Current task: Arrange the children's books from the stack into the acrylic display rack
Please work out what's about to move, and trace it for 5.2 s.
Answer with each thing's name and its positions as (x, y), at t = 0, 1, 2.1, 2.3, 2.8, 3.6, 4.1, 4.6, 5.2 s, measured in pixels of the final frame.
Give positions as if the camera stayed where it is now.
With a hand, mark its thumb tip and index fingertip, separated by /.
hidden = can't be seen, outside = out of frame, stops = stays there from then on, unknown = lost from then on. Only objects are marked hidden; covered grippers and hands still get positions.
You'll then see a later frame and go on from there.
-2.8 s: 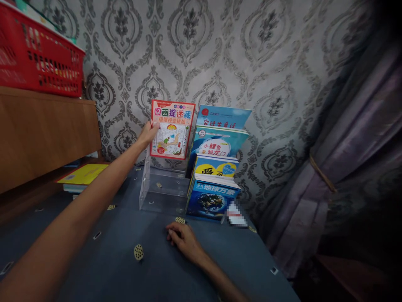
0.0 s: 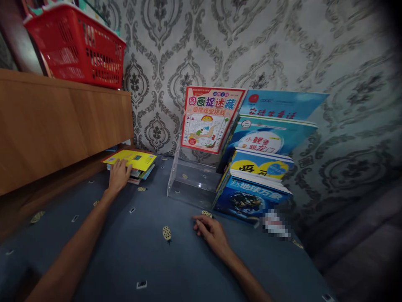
yellow math workbook: (131, 159) (130, 162) (124, 189) (122, 194) (127, 214) (188, 252) (232, 290) outside (243, 287)
left hand: (130, 166)/(130, 161) (137, 174)/(137, 173) (126, 216)/(129, 212) (128, 222)/(127, 220) (136, 242)/(134, 240) outside/(211, 300) outside (239, 289)/(250, 283) (228, 275)/(239, 265)
right hand: (195, 220)/(190, 219) (194, 220)/(190, 220) (195, 221)/(189, 220) (195, 221)/(189, 220) (196, 222)/(189, 221) (211, 227)/(205, 224) (253, 260)/(242, 252) (262, 272)/(250, 263) (266, 273)/(252, 257)

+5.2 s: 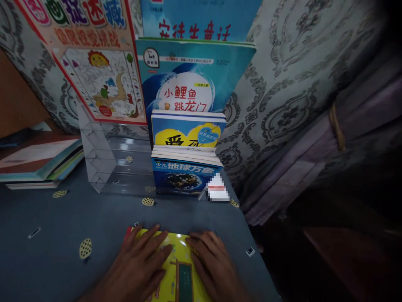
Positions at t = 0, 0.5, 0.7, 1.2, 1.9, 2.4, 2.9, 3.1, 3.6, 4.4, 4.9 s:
yellow math workbook: (173, 273) (164, 292) (168, 297) stops
left hand: (159, 265)/(172, 250) (151, 254)/(162, 243) (134, 237)/(148, 233) (128, 231)/(136, 236) (131, 232)/(137, 233) (161, 277)/(173, 260) (141, 245)/(152, 236) (140, 243)/(150, 238) (140, 242)/(151, 237) (139, 241)/(148, 236) (136, 238)/(147, 235)
right hand: (194, 252)/(181, 241) (155, 275)/(156, 245) (113, 293)/(123, 252) (132, 273)/(143, 239) (174, 262)/(179, 233) (175, 265)/(179, 234) outside outside (194, 261)/(186, 241) outside (140, 286)/(131, 271)

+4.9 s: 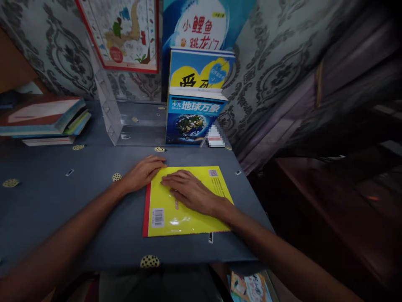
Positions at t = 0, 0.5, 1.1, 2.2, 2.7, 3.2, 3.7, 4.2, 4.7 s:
yellow math workbook: (187, 198) (187, 198) (187, 198) (191, 193) (175, 189) (167, 200) (165, 195) stops
left hand: (160, 168)/(167, 168) (223, 230)/(232, 229) (215, 182)/(219, 177) (185, 214)/(197, 214) (163, 172)/(162, 172) unknown
right hand: (170, 189)/(161, 185) (202, 167)/(192, 163) (227, 150)/(206, 154) (217, 162)/(203, 176) (223, 162)/(203, 158) (198, 181)/(185, 172) (185, 177)/(183, 164) (180, 170)/(174, 163) (169, 166)/(163, 156)

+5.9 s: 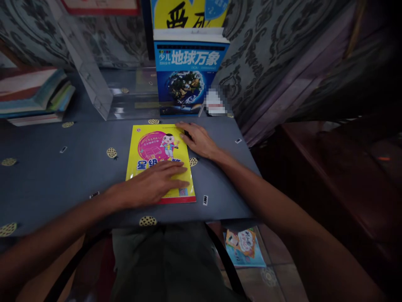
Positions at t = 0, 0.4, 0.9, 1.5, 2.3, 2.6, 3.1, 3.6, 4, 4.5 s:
yellow math workbook: (159, 162) (159, 162) (159, 163) (141, 170) (140, 167) stops
left hand: (167, 182)/(188, 183) (148, 157)/(156, 149) (148, 158)/(157, 148) (140, 147)/(147, 139) (180, 152)/(176, 150) stops
right hand: (182, 135)/(172, 126) (132, 228)/(120, 222) (174, 150)/(166, 141) (184, 132)/(176, 130) (187, 128)/(179, 131) (187, 128)/(179, 131) (186, 128)/(179, 133) (185, 129)/(179, 134) (185, 130)/(178, 134) (179, 138)/(177, 134)

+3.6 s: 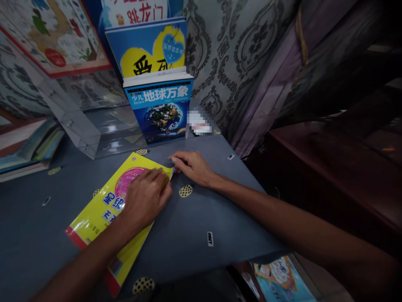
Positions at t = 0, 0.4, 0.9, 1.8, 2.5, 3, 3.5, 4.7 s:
yellow math workbook: (123, 213) (123, 213) (123, 213) (143, 206) (142, 206) (142, 214) (141, 220) (139, 197)
left hand: (167, 181)/(168, 181) (166, 180)/(168, 181) (168, 182)/(167, 181) (172, 247)/(173, 218) (177, 255)/(180, 242) (176, 261)/(182, 245) (176, 265)/(184, 248) (144, 193)/(148, 175)
right hand: (171, 158)/(166, 163) (171, 158)/(165, 163) (167, 168)/(165, 163) (161, 153)/(157, 153) (164, 168)/(160, 168) (184, 240)/(168, 238) (184, 243)/(168, 238) (158, 216)/(152, 175)

